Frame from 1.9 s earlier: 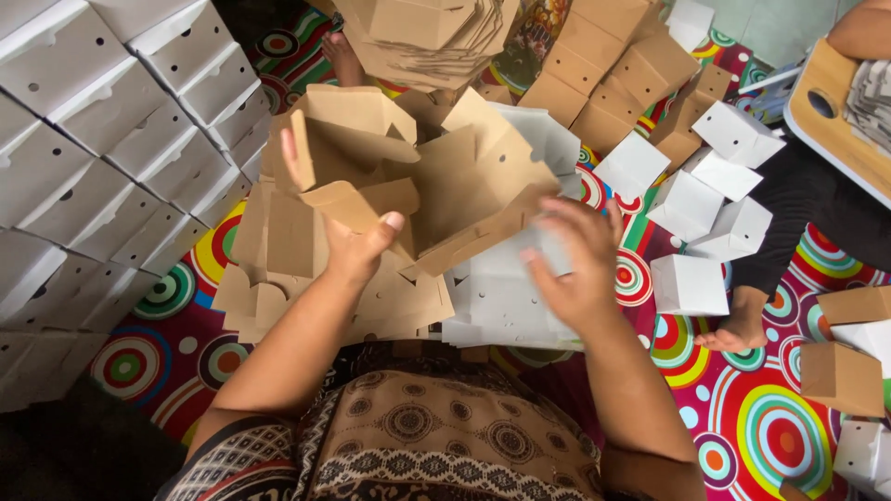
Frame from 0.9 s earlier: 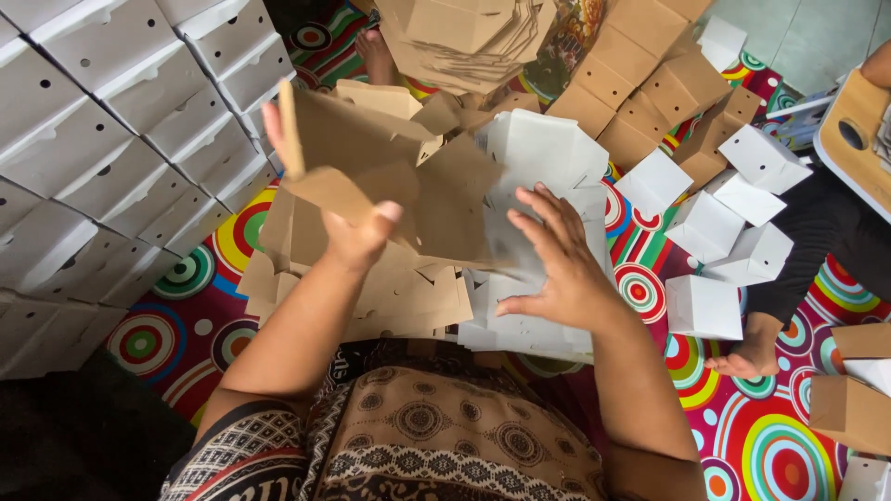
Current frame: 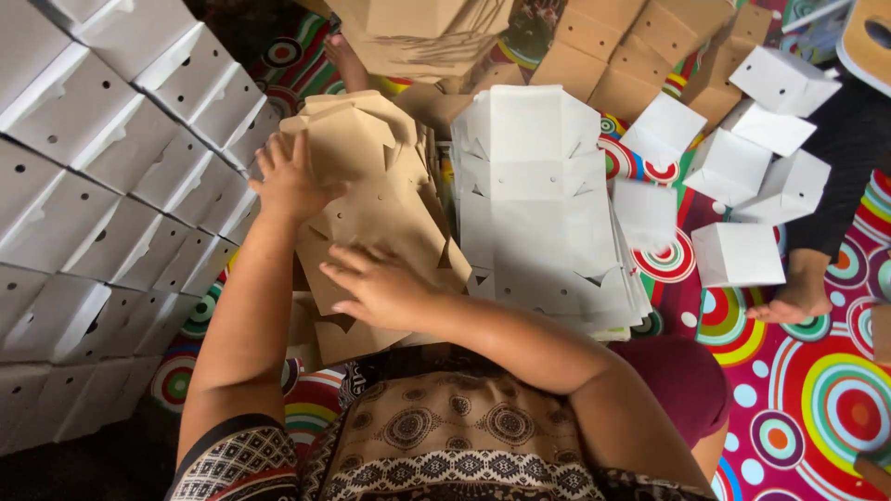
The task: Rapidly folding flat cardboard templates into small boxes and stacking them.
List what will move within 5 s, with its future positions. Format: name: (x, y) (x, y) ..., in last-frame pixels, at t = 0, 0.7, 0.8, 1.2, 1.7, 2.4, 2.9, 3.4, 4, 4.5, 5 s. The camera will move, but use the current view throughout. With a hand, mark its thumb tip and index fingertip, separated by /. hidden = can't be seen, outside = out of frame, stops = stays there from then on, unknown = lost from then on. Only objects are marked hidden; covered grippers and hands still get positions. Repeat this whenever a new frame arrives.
white cardboard box: (645, 216) (645, 216) (645, 216) (638, 207) (717, 162) (565, 176) (552, 180) (537, 177) (539, 171) (546, 190) (570, 208)
left hand: (340, 183)/(298, 131) (298, 160)/(266, 151) (295, 163)/(273, 165) (287, 144)/(242, 97) (544, 238)/(523, 111) (496, 194)/(517, 191) (484, 203)/(503, 202) (536, 264)/(463, 186) (519, 240)/(529, 222) (508, 223)/(505, 226) (555, 228)/(551, 235)
right hand: (345, 308)/(328, 266) (445, 338)/(429, 298) (507, 273)/(501, 244) (648, 236)/(643, 215) (733, 206)/(724, 215) (673, 231)/(692, 209) (566, 268)/(581, 251) (593, 275)/(609, 244) (564, 241)/(552, 243) (638, 246)/(627, 253) (586, 270)/(595, 256)

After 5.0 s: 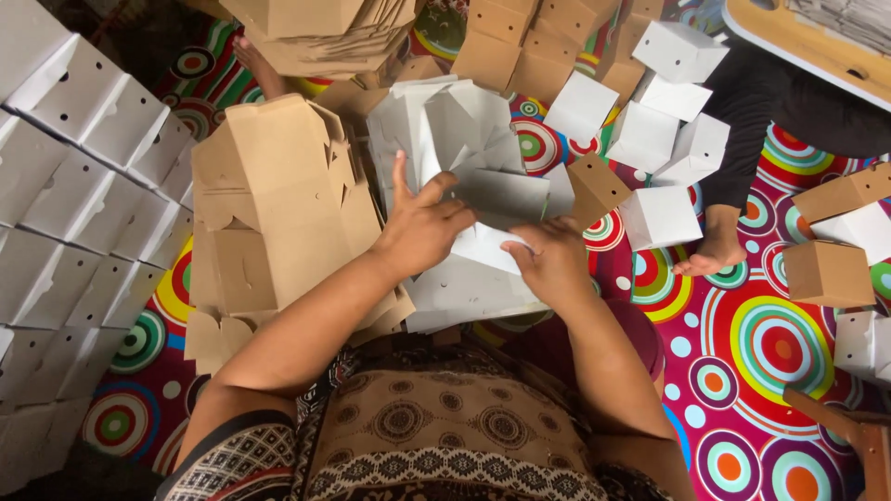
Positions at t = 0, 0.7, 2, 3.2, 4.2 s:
white cardboard box: (480, 188) (479, 200) (468, 189) (404, 158) (404, 158)
brown cardboard box: (596, 189) (596, 189) (596, 183) (460, 216) (428, 240)
left hand: (468, 210)/(466, 217) (427, 173)/(424, 179) (438, 287)/(456, 218) (479, 307)/(464, 226) (385, 269)/(390, 204)
right hand: (506, 245)/(512, 231) (530, 225)/(532, 219) (591, 209)/(631, 172) (474, 249)/(513, 168) (500, 244)/(488, 182)

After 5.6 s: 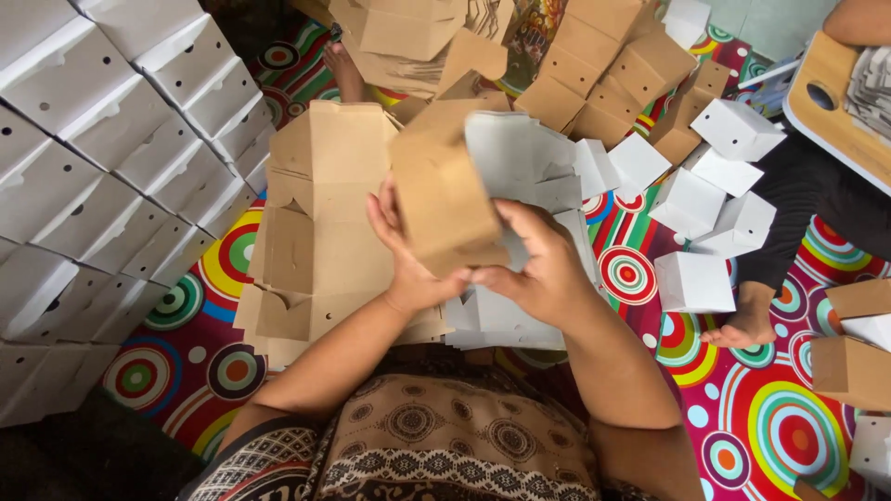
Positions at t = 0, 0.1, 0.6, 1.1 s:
brown cardboard box: (445, 188) (436, 160) (351, 181) (378, 151)
left hand: (477, 269)/(386, 196) (494, 293)/(386, 219) (395, 234)/(389, 213) (345, 163)/(353, 161)
right hand: (466, 270)/(478, 217) (448, 243)/(455, 206) (430, 227)/(419, 217) (486, 221)/(481, 228)

